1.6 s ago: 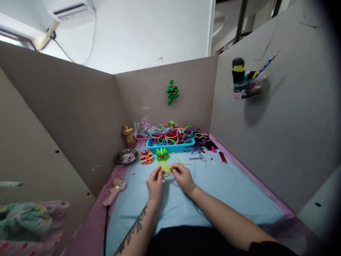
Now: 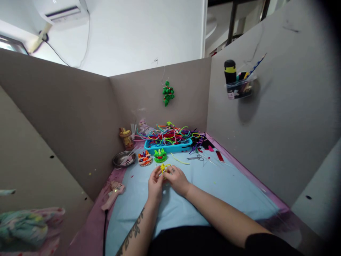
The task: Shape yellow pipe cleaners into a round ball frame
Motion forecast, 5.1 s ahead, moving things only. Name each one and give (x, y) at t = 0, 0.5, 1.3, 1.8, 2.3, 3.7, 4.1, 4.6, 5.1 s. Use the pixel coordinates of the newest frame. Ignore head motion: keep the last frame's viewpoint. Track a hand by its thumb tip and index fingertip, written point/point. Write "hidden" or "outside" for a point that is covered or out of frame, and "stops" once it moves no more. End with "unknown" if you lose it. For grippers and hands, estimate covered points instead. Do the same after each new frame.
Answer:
left hand: (164, 174)/(160, 167) (160, 173)/(158, 164) (162, 173)/(162, 169) (165, 175)/(163, 170) (163, 174)/(159, 168) (164, 174)/(162, 168) (165, 174)/(161, 170) (160, 172)/(153, 171) (162, 173)/(156, 171)
right hand: (165, 176)/(164, 177) (162, 186)/(160, 190) (169, 173)/(167, 174) (168, 173)/(167, 174) (169, 172)/(166, 171) (169, 173)/(167, 174) (168, 174)/(167, 176) (168, 183)/(163, 182) (168, 176)/(165, 174)

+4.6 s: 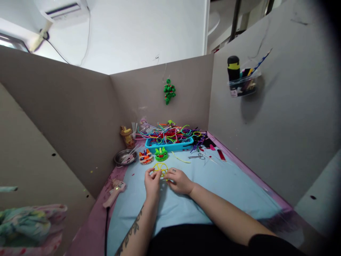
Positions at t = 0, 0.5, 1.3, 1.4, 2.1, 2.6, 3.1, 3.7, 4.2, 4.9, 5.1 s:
yellow pipe cleaner ball frame: (163, 171) (164, 171) (165, 170) (165, 171) (167, 171) (169, 169) (166, 170) (168, 170) (166, 171) (166, 171) (168, 167)
left hand: (161, 170)/(154, 170) (162, 171)/(157, 170) (165, 173)/(162, 169) (165, 173)/(162, 168) (166, 174)/(163, 169) (165, 175)/(162, 167) (166, 173)/(165, 170) (168, 174)/(165, 171) (165, 174)/(163, 170) (167, 174)/(164, 172) (168, 169)/(166, 167)
right hand: (169, 181)/(163, 180) (168, 174)/(166, 172) (168, 173)/(167, 174) (168, 172)/(167, 175) (170, 172)/(169, 170) (172, 165)/(171, 169) (167, 169)/(167, 171) (174, 166)/(169, 163) (173, 169)/(171, 170) (172, 168)/(169, 169) (173, 164)/(172, 164)

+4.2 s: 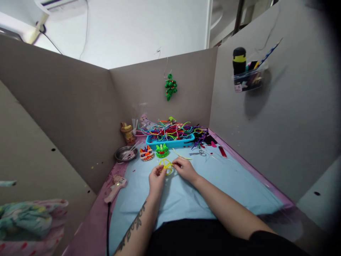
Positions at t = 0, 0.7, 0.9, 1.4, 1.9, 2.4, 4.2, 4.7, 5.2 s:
yellow pipe cleaner ball frame: (167, 167) (167, 167) (170, 163) (172, 159) (171, 159) (172, 162) (170, 160) (168, 159) (166, 158)
left hand: (167, 169)/(164, 166) (168, 170)/(165, 168) (169, 165)/(167, 163) (172, 161)/(169, 158) (171, 160)/(168, 158) (172, 161)/(169, 159) (168, 160)/(166, 158) (168, 160)/(166, 158) (166, 159)/(163, 157)

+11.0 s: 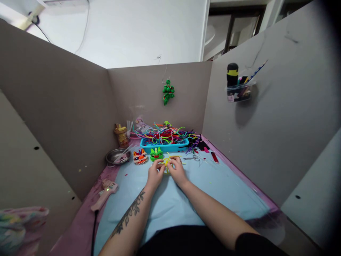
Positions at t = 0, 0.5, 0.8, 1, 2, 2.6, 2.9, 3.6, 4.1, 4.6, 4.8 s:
left hand: (165, 166)/(164, 162) (162, 162)/(158, 159) (161, 162)/(156, 159) unknown
right hand: (169, 164)/(168, 166) (168, 162)/(170, 156) (152, 237)/(138, 247) (153, 177)/(148, 172) (168, 163)/(170, 164) stops

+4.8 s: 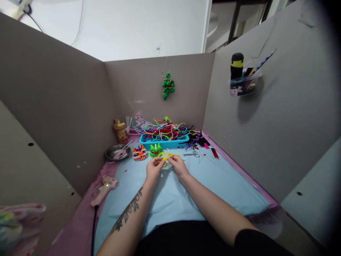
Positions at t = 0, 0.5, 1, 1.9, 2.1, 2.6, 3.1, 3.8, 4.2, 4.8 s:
right hand: (169, 157)/(169, 159) (178, 157)/(176, 153) (173, 160)/(171, 162) (169, 160)/(168, 161) (168, 165)/(165, 159) (165, 163)/(164, 160) (168, 163)/(166, 165) (169, 160)/(167, 161) stops

